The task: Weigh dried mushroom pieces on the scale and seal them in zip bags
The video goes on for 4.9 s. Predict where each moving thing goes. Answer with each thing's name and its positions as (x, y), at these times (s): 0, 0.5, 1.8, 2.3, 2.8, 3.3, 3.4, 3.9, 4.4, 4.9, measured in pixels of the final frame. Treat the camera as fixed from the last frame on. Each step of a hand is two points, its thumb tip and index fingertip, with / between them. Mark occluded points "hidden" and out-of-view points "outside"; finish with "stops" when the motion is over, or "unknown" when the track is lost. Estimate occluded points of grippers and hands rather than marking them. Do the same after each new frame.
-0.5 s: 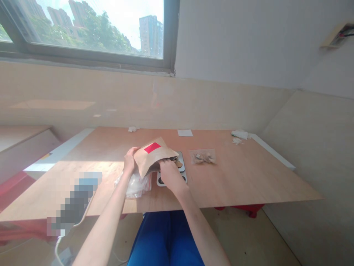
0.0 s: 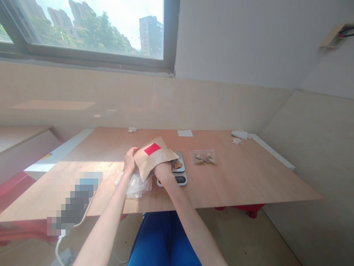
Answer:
kraft paper pouch with red label: (153, 155) (153, 156) (153, 152) (153, 151) (150, 139) (144, 132) (143, 132) (144, 133) (144, 133) (147, 135)
dark rounded mushroom piece: hidden hidden (187, 161) (183, 157) (178, 155) stops
left hand: (136, 154)/(140, 150) (135, 153)/(140, 150) (137, 154)/(140, 150) (140, 154)/(141, 150) (141, 152)/(139, 151) (139, 150)/(136, 152) (140, 150)/(135, 151) (134, 158)/(137, 159) (132, 139)/(134, 136) (140, 125)/(138, 124)
right hand: (150, 161)/(147, 153) (155, 162)/(151, 157) (187, 166)/(190, 159) (183, 160)/(185, 158) (181, 156)/(177, 154) (183, 156)/(181, 152) (184, 157)/(182, 151) (192, 165)/(188, 161) (189, 170)/(184, 169) (180, 171)/(173, 168)

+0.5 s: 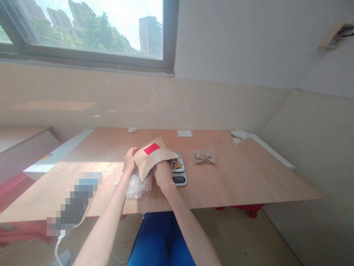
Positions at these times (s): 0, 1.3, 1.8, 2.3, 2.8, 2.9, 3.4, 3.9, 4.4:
kraft paper pouch with red label: (153, 156) (153, 152) (152, 151) (149, 139) (143, 133) (143, 133) (144, 133) (144, 133) (147, 135)
dark rounded mushroom piece: hidden (187, 161) (182, 157) (178, 155) stops
left hand: (135, 153)/(140, 150) (137, 154)/(140, 150) (140, 154)/(140, 150) (140, 152)/(139, 151) (139, 150)/(136, 152) (139, 150)/(135, 151) (134, 158)/(137, 159) (131, 139)/(134, 136) (140, 125)/(138, 124)
right hand: (155, 162)/(151, 157) (186, 166)/(190, 159) (183, 160)/(185, 158) (181, 156)/(177, 155) (183, 156)/(181, 152) (184, 157)/(182, 152) (192, 165)/(188, 161) (189, 170)/(184, 169) (179, 171)/(173, 168)

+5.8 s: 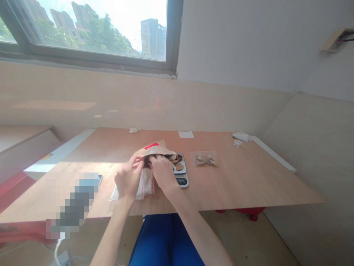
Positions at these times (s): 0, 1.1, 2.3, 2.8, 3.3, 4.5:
kraft paper pouch with red label: (155, 151) (152, 142) (157, 151) stops
dark rounded mushroom piece: hidden (180, 151) (192, 163) stops
left hand: (142, 159)/(142, 160) (139, 134)/(134, 138) (145, 156)/(146, 153) (147, 157)/(149, 153) stops
right hand: (152, 162)/(149, 161) (182, 149)/(181, 152) (151, 161)/(145, 160) (150, 154)/(146, 155) (151, 158)/(148, 154) (149, 156)/(148, 153)

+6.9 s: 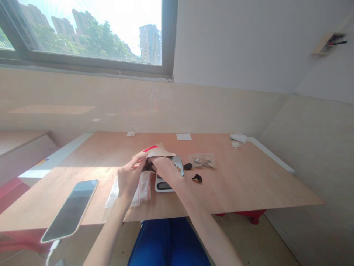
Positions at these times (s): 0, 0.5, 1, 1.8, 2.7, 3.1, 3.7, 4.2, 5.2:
kraft paper pouch with red label: (155, 154) (155, 155) (150, 150) (147, 142) stops
clear zip bag with red seal: hidden hidden hidden hidden hidden (134, 180) (135, 177) (153, 169) (151, 175)
brown and tan mushroom pieces: hidden (157, 165) (181, 153) (180, 159) (207, 176) stops
left hand: (144, 159)/(146, 155) (145, 157)/(145, 155) (141, 146)/(141, 145) (131, 137)/(124, 132) (136, 168)/(134, 166) (142, 178)/(142, 175) (136, 174)/(137, 176) (164, 180)/(165, 174) (144, 169)/(141, 171)
right hand: (153, 162)/(147, 160) (161, 163)/(154, 162) (183, 155)/(183, 150) (181, 157)/(178, 158) (207, 171)/(206, 168) (215, 178)/(211, 169) (203, 181)/(197, 176) (162, 175)/(157, 172) (179, 172)/(176, 169)

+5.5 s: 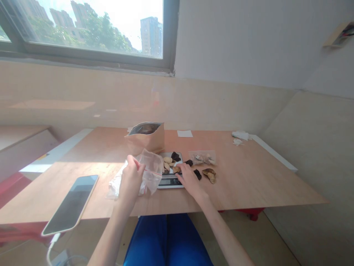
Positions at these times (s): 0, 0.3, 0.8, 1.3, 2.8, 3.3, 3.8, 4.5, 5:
clear zip bag with red seal: (149, 171) (152, 170) (154, 170) (153, 172) (154, 176) (152, 175) (150, 178) (156, 177) (155, 184)
bunch of pale dried mushroom slices: (168, 164) (168, 164) (168, 164) (168, 164) (162, 156) (157, 165) (153, 173) (154, 178) (153, 179)
left hand: (142, 165)/(138, 167) (146, 165)/(142, 166) (147, 164)/(143, 167) (145, 167)/(140, 170) (147, 171)/(142, 172) (152, 169)/(148, 172) (141, 168)/(139, 171) (147, 170)/(142, 175) (145, 172)/(141, 177)
right hand: (177, 174)/(176, 169) (180, 169)/(177, 168) (177, 152)/(170, 149) (178, 159)/(173, 157) (162, 164)/(160, 150) (153, 170)/(151, 171) (170, 165)/(165, 160) (157, 168)/(157, 166) (156, 170)/(152, 170)

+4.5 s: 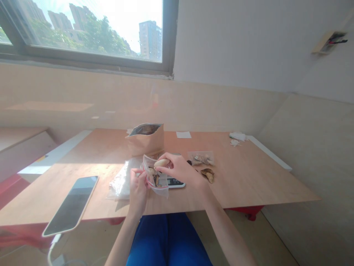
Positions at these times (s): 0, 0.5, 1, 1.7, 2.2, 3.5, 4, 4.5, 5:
clear zip bag with red seal: (156, 177) (156, 183) (152, 176) (167, 186) (163, 194) (167, 194) stops
bunch of pale dried mushroom slices: (154, 177) (154, 178) (152, 173) (162, 189) (156, 199) (163, 196) (161, 196) stops
black angular mushroom piece: hidden hidden hidden (175, 193) (170, 204) (180, 201) stops
left hand: (147, 170)/(142, 175) (146, 172)/(142, 177) (146, 172)/(143, 176) (149, 179)/(156, 176) (141, 177)/(148, 182) (150, 185)/(150, 184) (149, 186)/(148, 185) (143, 187)/(145, 185) (145, 187)/(145, 186)
right hand: (158, 168)/(158, 166) (156, 170)/(153, 170) (159, 178)/(154, 171) (182, 174)/(180, 174) (181, 178)/(171, 181) (190, 181)/(185, 182) stops

